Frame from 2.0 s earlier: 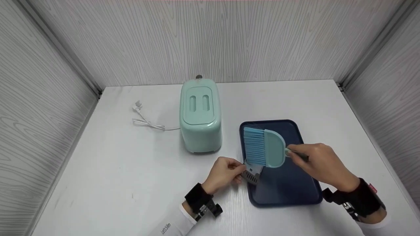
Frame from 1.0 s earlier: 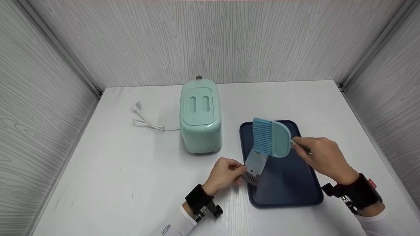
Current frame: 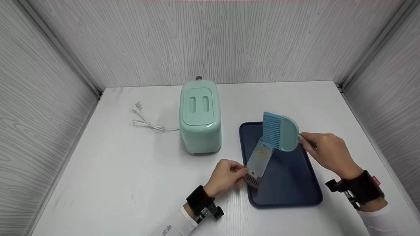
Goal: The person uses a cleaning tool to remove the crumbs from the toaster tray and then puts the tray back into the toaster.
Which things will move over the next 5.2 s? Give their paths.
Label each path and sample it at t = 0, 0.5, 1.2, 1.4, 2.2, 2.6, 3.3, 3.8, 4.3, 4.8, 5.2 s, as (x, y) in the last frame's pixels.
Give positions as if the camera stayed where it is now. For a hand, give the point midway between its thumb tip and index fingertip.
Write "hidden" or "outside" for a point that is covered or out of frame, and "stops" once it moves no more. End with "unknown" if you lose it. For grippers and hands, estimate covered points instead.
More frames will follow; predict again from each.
light blue hand brush: (283, 132) (292, 131) (278, 148) (276, 149) (280, 142) (284, 139) (289, 136) (295, 135) (283, 147) (272, 158) (274, 158)
metal crumb tray: (259, 161) (259, 159) (255, 165) (254, 166) (258, 162) (259, 160) (258, 159) (258, 158) (256, 158) (251, 172) (252, 168)
right hand: (298, 135) (307, 135) (295, 146) (292, 147) (296, 143) (300, 143) (310, 143) (315, 143) (300, 149) (293, 161) (294, 161)

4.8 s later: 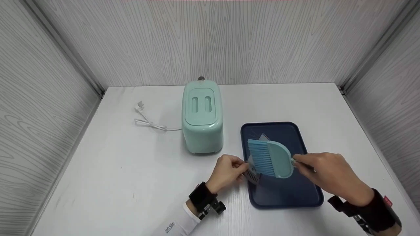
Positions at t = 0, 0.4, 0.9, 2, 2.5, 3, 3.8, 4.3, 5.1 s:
light blue hand brush: (274, 159) (275, 159) (280, 153) (287, 142) (291, 139) (292, 142) (273, 160) (275, 158) (279, 146)
metal crumb tray: (253, 173) (253, 169) (256, 163) (259, 161) (259, 160) (258, 159) (252, 173) (253, 171) (257, 163)
right hand: (295, 163) (296, 162) (299, 157) (305, 148) (310, 145) (309, 147) (291, 161) (295, 162) (297, 150)

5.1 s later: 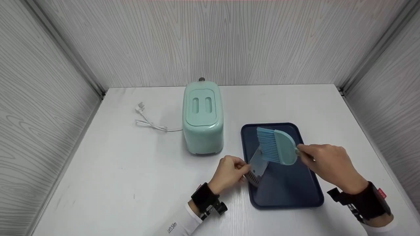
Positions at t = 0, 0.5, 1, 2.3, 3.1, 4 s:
light blue hand brush: (280, 146) (286, 141) (292, 139) (280, 144) hidden (285, 133)
right hand: (297, 150) (304, 146) (309, 145) (295, 145) unknown

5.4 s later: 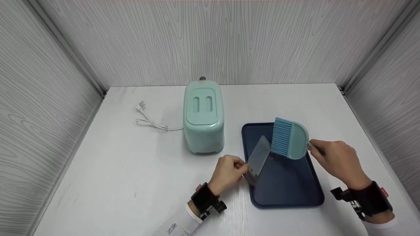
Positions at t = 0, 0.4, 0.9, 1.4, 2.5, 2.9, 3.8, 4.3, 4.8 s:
light blue hand brush: (293, 140) (289, 145) (276, 158) (276, 158) (280, 147) (281, 144) (288, 140) (278, 142) (279, 138)
metal crumb tray: (258, 159) (257, 159) (253, 166) (254, 165) (257, 160) stops
right hand: (306, 145) (305, 150) (295, 161) (295, 161) (296, 150) (297, 149) (303, 146) (293, 146) (293, 143)

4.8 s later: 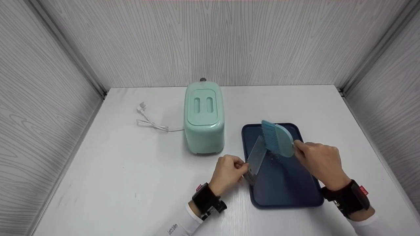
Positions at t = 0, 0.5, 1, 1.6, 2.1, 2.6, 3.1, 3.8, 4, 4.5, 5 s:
light blue hand brush: (280, 139) (284, 137) (278, 144) (268, 156) (273, 149) (276, 143) (282, 139) (288, 141) (281, 148) (275, 148) (277, 140)
metal crumb tray: (256, 159) (256, 158) (253, 157) (250, 167) (253, 162) (256, 160) (257, 160) (256, 159) (254, 163) (254, 165) (256, 161)
right hand: (293, 144) (297, 141) (294, 149) (285, 158) (288, 153) (292, 149) (296, 144) (303, 147) (297, 153) (290, 153) (289, 145)

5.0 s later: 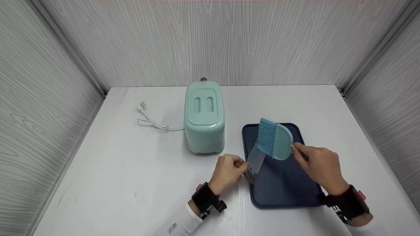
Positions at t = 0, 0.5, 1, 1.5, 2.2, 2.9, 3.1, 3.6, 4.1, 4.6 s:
light blue hand brush: (277, 140) (282, 136) (283, 137) (285, 136) (278, 139) (282, 137) (286, 136) (276, 147) (265, 160) (266, 157)
metal crumb tray: (256, 161) (257, 159) (256, 157) (256, 157) (256, 158) (256, 158) (256, 158) (255, 159) (251, 170) (252, 166)
right hand: (290, 145) (294, 140) (295, 142) (296, 142) (291, 146) (295, 144) (297, 144) (292, 155) (282, 167) (281, 161)

